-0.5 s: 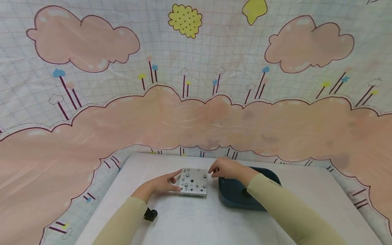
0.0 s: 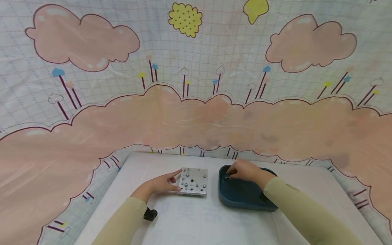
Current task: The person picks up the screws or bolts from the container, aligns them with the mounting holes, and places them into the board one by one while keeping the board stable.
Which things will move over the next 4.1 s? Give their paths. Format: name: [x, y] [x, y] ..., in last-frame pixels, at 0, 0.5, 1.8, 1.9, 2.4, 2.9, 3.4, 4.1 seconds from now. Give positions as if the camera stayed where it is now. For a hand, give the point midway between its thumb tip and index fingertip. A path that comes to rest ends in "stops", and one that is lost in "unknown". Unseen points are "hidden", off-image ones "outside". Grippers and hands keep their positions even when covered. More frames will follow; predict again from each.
small silver bolt: [227, 178] hidden hidden hidden [227, 178] [218, 173] [196, 176] [191, 179]
right hand: [224, 176] [223, 180] [224, 182] [224, 183] [223, 179] [213, 173] [191, 177] [188, 180]

